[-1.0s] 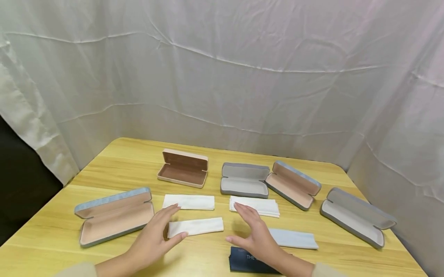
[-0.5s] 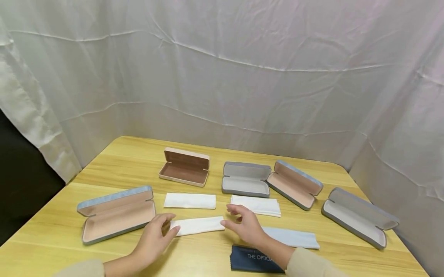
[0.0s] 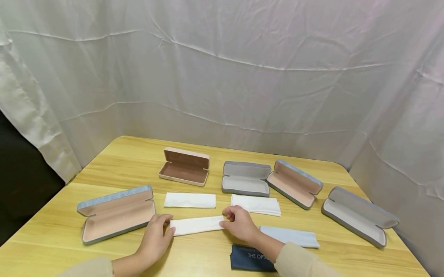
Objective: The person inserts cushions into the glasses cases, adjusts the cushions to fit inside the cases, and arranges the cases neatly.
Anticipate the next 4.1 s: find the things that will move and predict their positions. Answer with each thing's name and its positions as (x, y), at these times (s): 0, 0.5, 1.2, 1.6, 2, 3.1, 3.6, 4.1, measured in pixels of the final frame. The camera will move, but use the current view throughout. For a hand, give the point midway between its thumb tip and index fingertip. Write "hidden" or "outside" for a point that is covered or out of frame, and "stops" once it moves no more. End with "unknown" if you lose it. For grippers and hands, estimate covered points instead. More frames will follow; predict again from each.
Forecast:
folded white cloth: (198, 225) (198, 225) (197, 221) (191, 217) (177, 216) (132, 214) (122, 217) (122, 218)
left hand: (175, 223) (176, 225) (176, 225) (169, 218) (153, 216) (105, 218) (93, 221) (93, 224)
right hand: (221, 220) (223, 221) (221, 212) (217, 208) (205, 208) (164, 206) (153, 208) (153, 209)

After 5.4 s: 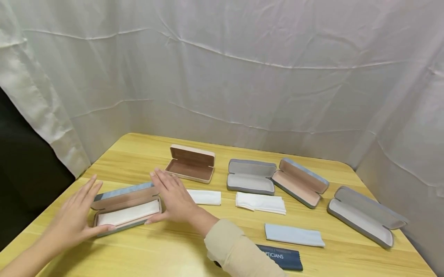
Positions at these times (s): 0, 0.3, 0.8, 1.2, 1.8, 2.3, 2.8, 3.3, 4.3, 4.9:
left hand: (111, 204) (117, 210) (115, 210) (116, 211) (115, 211) (113, 211) (113, 214) (113, 215) stops
right hand: (150, 197) (149, 202) (150, 202) (151, 200) (152, 201) (153, 203) (152, 204) (153, 204) (153, 207) (153, 208)

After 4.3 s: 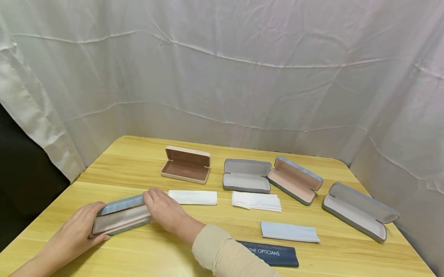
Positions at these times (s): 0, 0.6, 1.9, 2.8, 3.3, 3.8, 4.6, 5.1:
left hand: (109, 220) (109, 220) (111, 226) (130, 204) (169, 190) (177, 194) stops
right hand: (149, 209) (149, 210) (153, 208) (164, 193) (191, 183) (210, 192) (216, 196) (216, 200)

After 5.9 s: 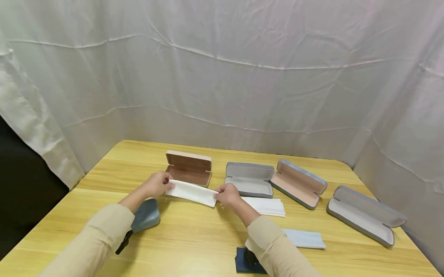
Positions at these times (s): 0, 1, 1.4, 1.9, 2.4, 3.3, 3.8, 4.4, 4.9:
folded white cloth: (192, 193) (186, 173) (188, 176) (189, 179) (191, 184) (192, 189) stops
beige glasses case with brown lining: (188, 169) (188, 169) (188, 169) (189, 173) (190, 180) stops
left hand: (175, 185) (169, 169) (170, 171) (171, 175) (171, 183) (170, 184) (166, 184) (181, 176) (179, 182)
right hand: (216, 196) (206, 176) (209, 178) (212, 179) (215, 183) (216, 187) (216, 182) (203, 176) (204, 182)

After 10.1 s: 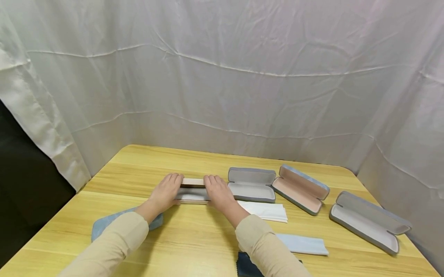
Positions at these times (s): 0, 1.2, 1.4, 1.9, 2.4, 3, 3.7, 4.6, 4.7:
left hand: (184, 191) (183, 192) (183, 192) (184, 192) (183, 192) (184, 192) (183, 194) (204, 185) (209, 187)
right hand: (208, 192) (207, 193) (207, 193) (207, 193) (207, 195) (205, 193) (208, 193) (234, 190) (240, 192)

